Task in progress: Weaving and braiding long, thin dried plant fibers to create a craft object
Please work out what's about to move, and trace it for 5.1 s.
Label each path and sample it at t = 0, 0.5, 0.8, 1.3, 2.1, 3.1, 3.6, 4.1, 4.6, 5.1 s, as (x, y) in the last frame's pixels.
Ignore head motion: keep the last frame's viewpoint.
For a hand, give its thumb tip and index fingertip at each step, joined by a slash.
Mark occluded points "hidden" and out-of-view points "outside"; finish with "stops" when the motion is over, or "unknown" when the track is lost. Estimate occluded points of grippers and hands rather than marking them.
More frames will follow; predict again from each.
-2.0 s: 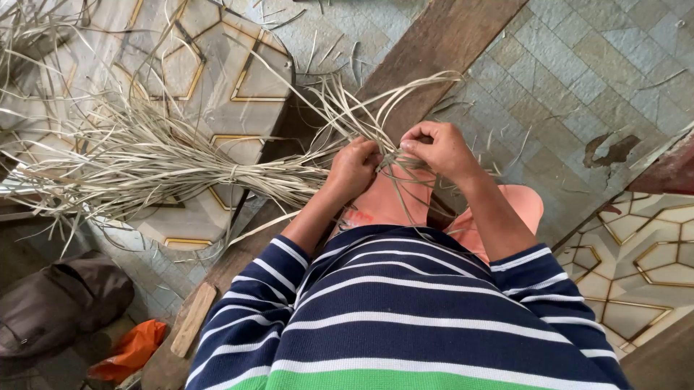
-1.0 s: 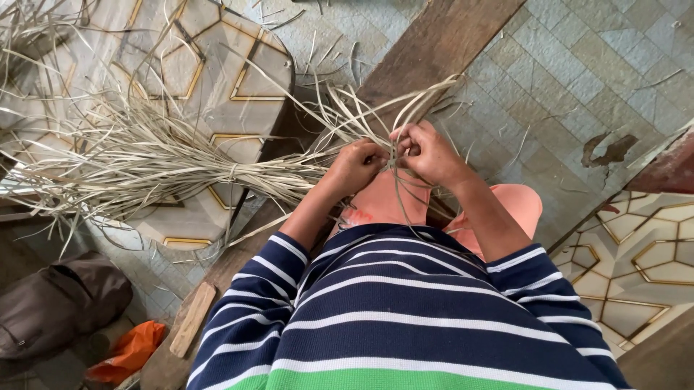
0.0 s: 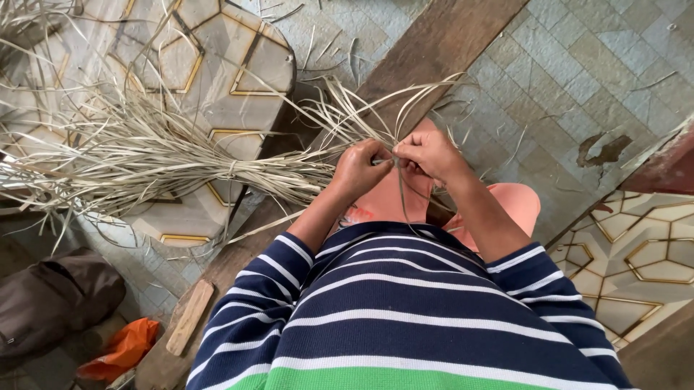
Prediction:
small woven piece of dried fibers with loose ends: (396, 157) (398, 158) (398, 157) (401, 158) (401, 158) (400, 158) (403, 159) (404, 159) (404, 160) (408, 164)
right hand: (397, 151)/(398, 152) (406, 142)/(409, 131) (402, 147)/(399, 148) (404, 176)/(405, 173) (417, 166)/(420, 170) (400, 142)/(402, 153) (406, 159)/(408, 156) (404, 154)/(412, 158) (405, 152)/(406, 146) (414, 186)/(412, 177)

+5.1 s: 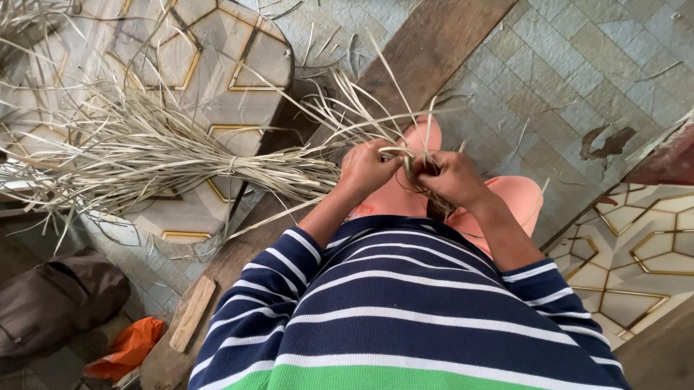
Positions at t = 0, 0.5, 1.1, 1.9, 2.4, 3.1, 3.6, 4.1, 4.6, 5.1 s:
right hand: (416, 184)/(413, 174) (420, 184)/(415, 183) (417, 186)/(410, 187) (412, 178)/(418, 175) (416, 146)/(416, 153) (411, 182)/(420, 180) (612, 60)/(670, 13) (410, 156)/(414, 154) (441, 164)/(449, 172) (483, 172)/(471, 157)

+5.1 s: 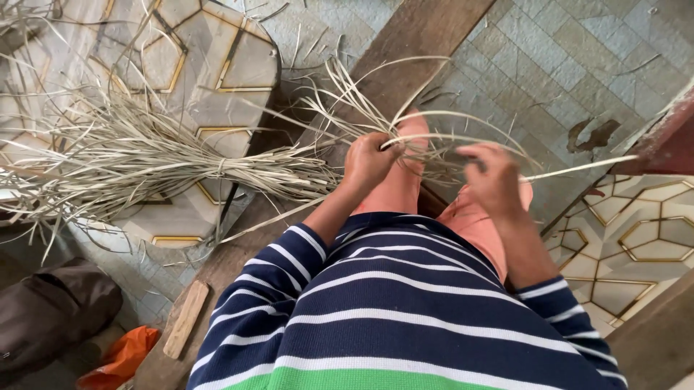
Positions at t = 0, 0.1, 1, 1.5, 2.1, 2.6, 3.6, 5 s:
small woven piece of dried fibers with loose ends: (402, 146) (399, 146) (405, 151) (402, 154) (408, 154) (415, 159) (398, 151) (399, 138)
left hand: (401, 152)/(392, 153) (398, 152)/(390, 154) (405, 160)/(399, 157) (404, 163)/(396, 156) (404, 144)/(401, 142) (289, 35)/(296, 36) (395, 156)/(390, 157) (386, 142)/(382, 145)
right hand: (473, 165)/(461, 152) (420, 160)/(415, 154) (450, 156)/(443, 146) (405, 172)/(409, 178) (394, 172)/(395, 175) (405, 170)/(408, 184) (391, 169)/(393, 164) (542, 147)/(591, 106)

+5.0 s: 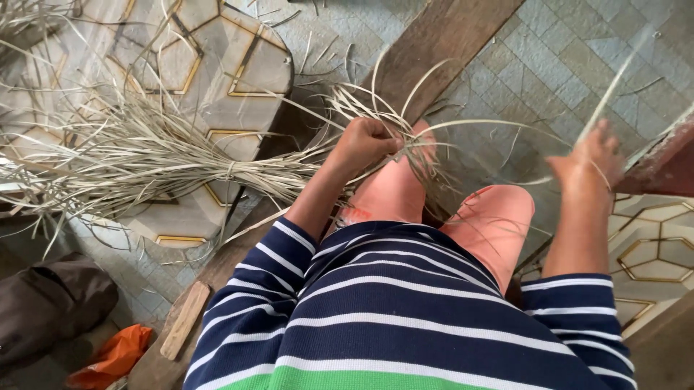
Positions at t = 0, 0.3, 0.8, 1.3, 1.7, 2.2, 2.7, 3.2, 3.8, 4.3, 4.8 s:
small woven piece of dried fibers with loose ends: (412, 143) (428, 150) (429, 151) (437, 138) (406, 183) (412, 163) (408, 161) (399, 157) (396, 156) (401, 149) (403, 141)
left hand: (399, 146)/(395, 149) (415, 157)/(417, 148) (421, 159)/(422, 152) (424, 167)/(399, 155) (377, 47)/(352, 15) (369, 142)/(369, 136) (396, 149)/(391, 150) (395, 155)/(391, 148) (390, 148)/(387, 142) (376, 151)/(371, 134) (251, 165)/(247, 149)
right hand: (551, 158)/(602, 120) (442, 138)/(440, 122) (450, 144)/(450, 144) (424, 151)/(430, 161) (402, 192)/(410, 205) (410, 179)/(414, 190) (424, 184)/(415, 180) (450, 156)/(448, 139) (398, 168)/(398, 163) (405, 165)/(408, 157) (387, 161)/(388, 156)

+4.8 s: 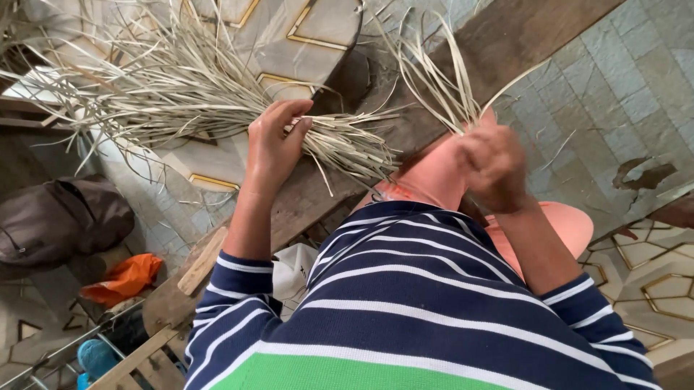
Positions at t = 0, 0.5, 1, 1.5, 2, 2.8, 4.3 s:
single long dried fiber strand: hidden hidden (559, 173) (590, 179) (531, 184) (516, 169) hidden
left hand: (311, 122)/(312, 104) (317, 128)/(319, 119) (332, 118)/(330, 110) (471, 161)/(497, 151) (510, 190)/(524, 181) (382, 79)/(383, 80) (455, 136)/(447, 139)
right hand: (452, 147)/(454, 142) (382, 183)/(391, 183) (650, 182)/(650, 192) (625, 209)/(635, 217) (537, 194)/(537, 192) (521, 163)/(520, 163) (467, 136)/(472, 130)

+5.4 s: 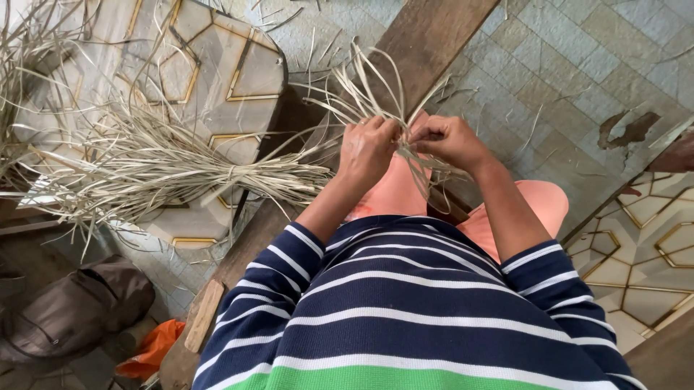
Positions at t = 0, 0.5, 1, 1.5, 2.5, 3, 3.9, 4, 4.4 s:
small woven piece of dried fibers with loose ends: (403, 144) (403, 147) (402, 150) (406, 150) (407, 157) stops
left hand: (397, 145)/(394, 137) (396, 155)/(394, 149) (390, 154)/(395, 155) (397, 156)/(398, 153) (402, 162)/(399, 157) stops
right hand: (412, 152)/(413, 143) (409, 153)/(413, 147) (407, 157)/(409, 150) (408, 155)/(412, 151) (411, 156)/(410, 151) (408, 161)/(409, 157) (420, 165)/(423, 159) (420, 167)/(421, 160) (409, 171)/(411, 169)

